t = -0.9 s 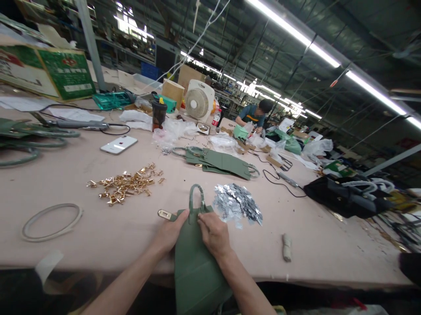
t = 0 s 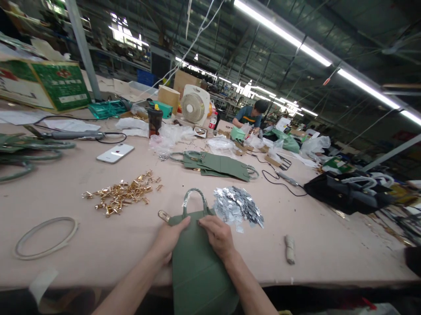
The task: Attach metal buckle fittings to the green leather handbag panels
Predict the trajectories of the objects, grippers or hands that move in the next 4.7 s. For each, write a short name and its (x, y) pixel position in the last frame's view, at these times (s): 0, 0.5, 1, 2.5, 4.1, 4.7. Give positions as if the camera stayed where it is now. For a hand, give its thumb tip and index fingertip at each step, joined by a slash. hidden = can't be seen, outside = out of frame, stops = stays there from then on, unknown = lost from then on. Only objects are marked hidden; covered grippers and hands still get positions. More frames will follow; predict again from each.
green leather handbag panel with beige lining: (199, 264) (199, 261) (199, 261) (192, 263) hidden (193, 270)
gold buckle fitting: hidden hidden hidden hidden (150, 194) (183, 229)
right hand: (206, 224)/(198, 223) (204, 224)/(199, 222) (204, 226)/(196, 221) (206, 228)/(196, 219) (152, 197)/(150, 194) (183, 234)/(185, 228)

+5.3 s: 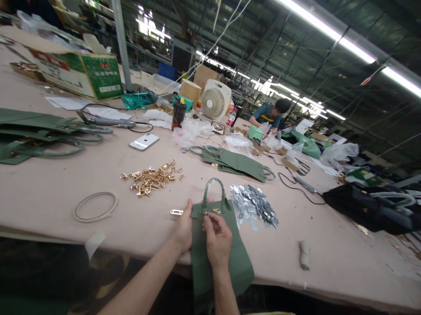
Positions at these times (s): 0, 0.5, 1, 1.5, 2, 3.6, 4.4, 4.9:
green leather handbag panel with beige lining: (214, 254) (220, 250) (225, 249) (220, 234) (219, 224) (221, 248) (217, 252) (214, 255)
left hand: (194, 200)/(209, 199) (195, 201)/(208, 199) (194, 202)/(207, 200) (189, 199)/(208, 199) (185, 198)/(205, 195) (191, 202)/(205, 202) unknown
right hand: (207, 219)/(207, 215) (204, 217)/(203, 214) (199, 216)/(196, 214) (196, 190)/(193, 184) (181, 181)/(177, 177) (178, 204)/(173, 194) (178, 213)/(173, 211) (212, 191)/(211, 189)

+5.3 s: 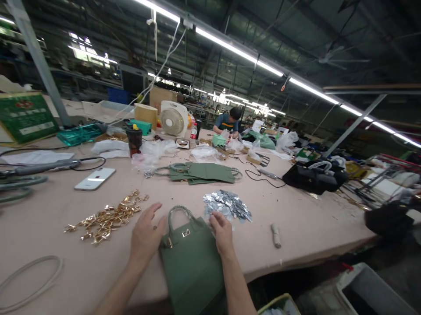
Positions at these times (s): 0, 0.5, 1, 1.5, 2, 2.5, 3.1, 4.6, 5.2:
left hand: (167, 216)/(165, 206) (197, 224)/(197, 222) (206, 199)/(209, 205) (198, 232)/(190, 223) (197, 233)/(190, 226) (195, 234)/(190, 226) (193, 233)/(190, 226) (194, 232)/(193, 230) (194, 226)/(188, 233)
right hand: (212, 216)/(212, 213) (210, 219)/(209, 218) (203, 222)/(202, 221) (202, 223)/(200, 222) (202, 224)/(200, 223) (202, 225)/(200, 224) (201, 225)/(197, 225) (200, 225)/(196, 226) (212, 243)/(213, 232)

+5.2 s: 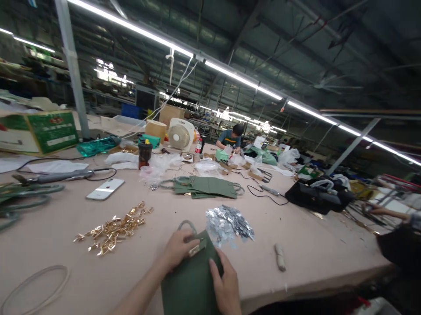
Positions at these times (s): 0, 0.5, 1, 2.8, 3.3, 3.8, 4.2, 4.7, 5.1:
green leather handbag panel with beige lining: (191, 282) outside outside (196, 296) (191, 289) (196, 284) (203, 289) (200, 298) (200, 296)
left hand: (198, 241)/(191, 249) (247, 280)/(250, 282) (239, 296)/(241, 295) unknown

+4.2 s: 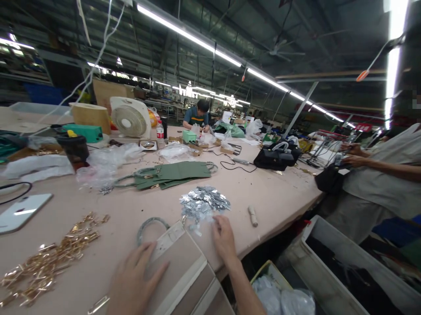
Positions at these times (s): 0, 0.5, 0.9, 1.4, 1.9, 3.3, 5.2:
green leather handbag panel with beige lining: (183, 278) (179, 290) (180, 287) (183, 288) (182, 287) (178, 282) (178, 277)
small silver backing plate: hidden (210, 225) (213, 224) (190, 222) (184, 224) (179, 232) (177, 233)
left hand: (162, 262)/(154, 244) (162, 258)/(156, 243) (178, 242)/(175, 232) (181, 240)/(178, 234) (180, 235)/(178, 235) (181, 236)/(178, 228) (138, 279)/(139, 266)
right hand: (212, 226)/(210, 219) (212, 226)/(212, 227) (213, 227)/(211, 225) (192, 223)/(190, 221) (185, 227)/(183, 224) (184, 228)/(183, 220) (215, 210)/(212, 205)

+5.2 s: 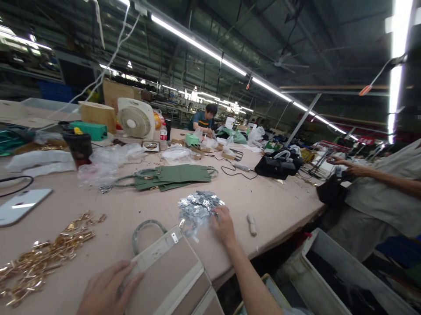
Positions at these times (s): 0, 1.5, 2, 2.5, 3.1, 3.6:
green leather handbag panel with beige lining: (172, 284) hidden (167, 294) (166, 302) (163, 309) (165, 309)
small silver backing plate: hidden hidden hidden (208, 203) (159, 242) (146, 256)
right hand: (214, 216)/(211, 211) (204, 201)/(202, 194) (201, 204)/(201, 202) (206, 201)/(204, 201) (164, 241)/(158, 243) (153, 254)/(147, 261)

